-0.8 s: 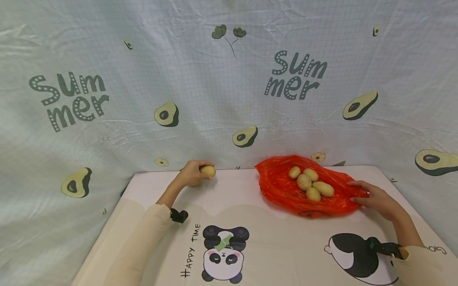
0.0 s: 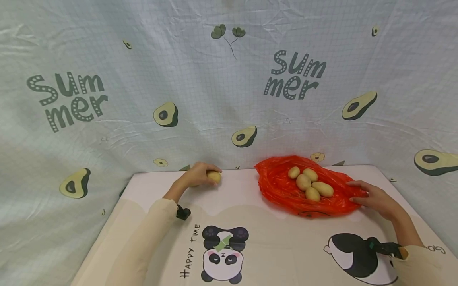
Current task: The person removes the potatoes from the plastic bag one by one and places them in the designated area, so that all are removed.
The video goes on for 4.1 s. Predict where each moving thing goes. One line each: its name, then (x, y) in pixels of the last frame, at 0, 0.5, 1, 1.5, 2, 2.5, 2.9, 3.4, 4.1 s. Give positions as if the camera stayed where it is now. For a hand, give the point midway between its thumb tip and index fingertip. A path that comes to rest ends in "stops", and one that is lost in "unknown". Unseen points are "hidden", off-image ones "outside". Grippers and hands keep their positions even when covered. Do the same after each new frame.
left hand: (216, 179) (216, 181) (213, 182) (212, 184) (213, 183) (210, 182) (211, 181) (223, 174) (239, 181)

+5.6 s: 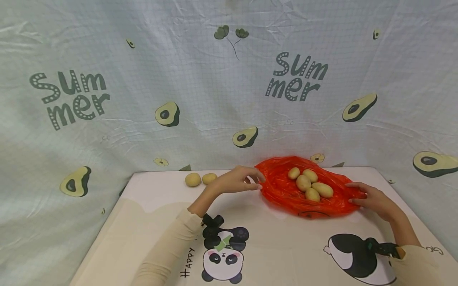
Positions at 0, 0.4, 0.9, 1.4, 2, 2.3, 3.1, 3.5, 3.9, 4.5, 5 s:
oval yellow potato: (313, 195) (313, 195) (313, 195) (313, 195) (313, 195) (313, 195) (311, 195) (313, 194) (322, 187) (313, 177) (294, 174)
left hand: (260, 186) (270, 185) (285, 186) (293, 182) (305, 182) (309, 188) (314, 196) (314, 198) (321, 189) (314, 182) (296, 182)

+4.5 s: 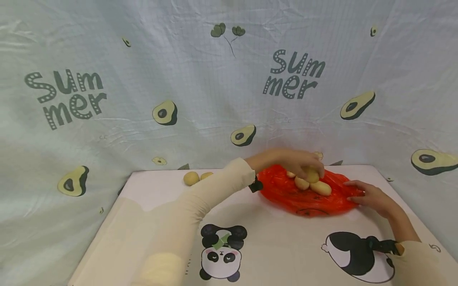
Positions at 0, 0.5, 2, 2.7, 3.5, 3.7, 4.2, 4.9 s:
oval yellow potato: (311, 175) (292, 172) (252, 168) (245, 161) (237, 162) (234, 162) (232, 163) (230, 164)
left hand: (312, 179) (294, 180) (254, 173) (248, 166) (239, 167) (238, 167) (235, 167) (233, 168)

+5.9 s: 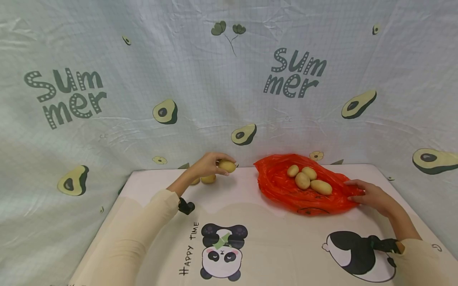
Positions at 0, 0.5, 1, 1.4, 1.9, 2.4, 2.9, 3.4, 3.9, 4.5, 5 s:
oval yellow potato: (227, 166) (228, 168) (226, 171) (225, 174) stops
left hand: (229, 169) (230, 171) (228, 173) (226, 175) (226, 179) (225, 180) (226, 179) (227, 179) (228, 178) (241, 164) (264, 169)

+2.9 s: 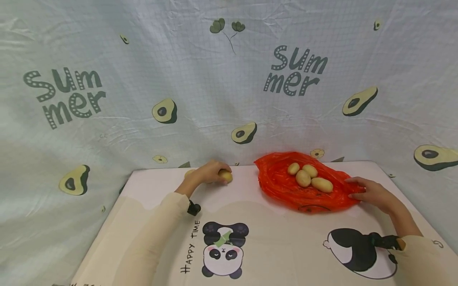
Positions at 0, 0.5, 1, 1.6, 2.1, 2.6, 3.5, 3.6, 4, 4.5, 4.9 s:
left hand: (226, 178) (228, 178) (228, 177) (242, 163) (264, 168) (282, 169) (297, 168) (296, 169) (303, 172) (302, 176) (303, 179)

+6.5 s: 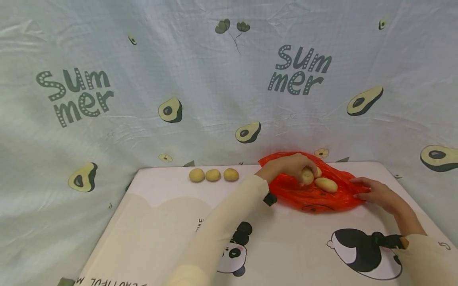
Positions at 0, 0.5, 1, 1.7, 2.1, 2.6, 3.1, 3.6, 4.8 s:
round yellow potato: (306, 176) (306, 173) (300, 171) (291, 173) (281, 174) (272, 176) (262, 177) (256, 179) (238, 180)
left hand: (307, 181) (307, 178) (301, 176) (293, 177) (283, 178) (274, 180) (265, 181) (258, 183) (241, 184)

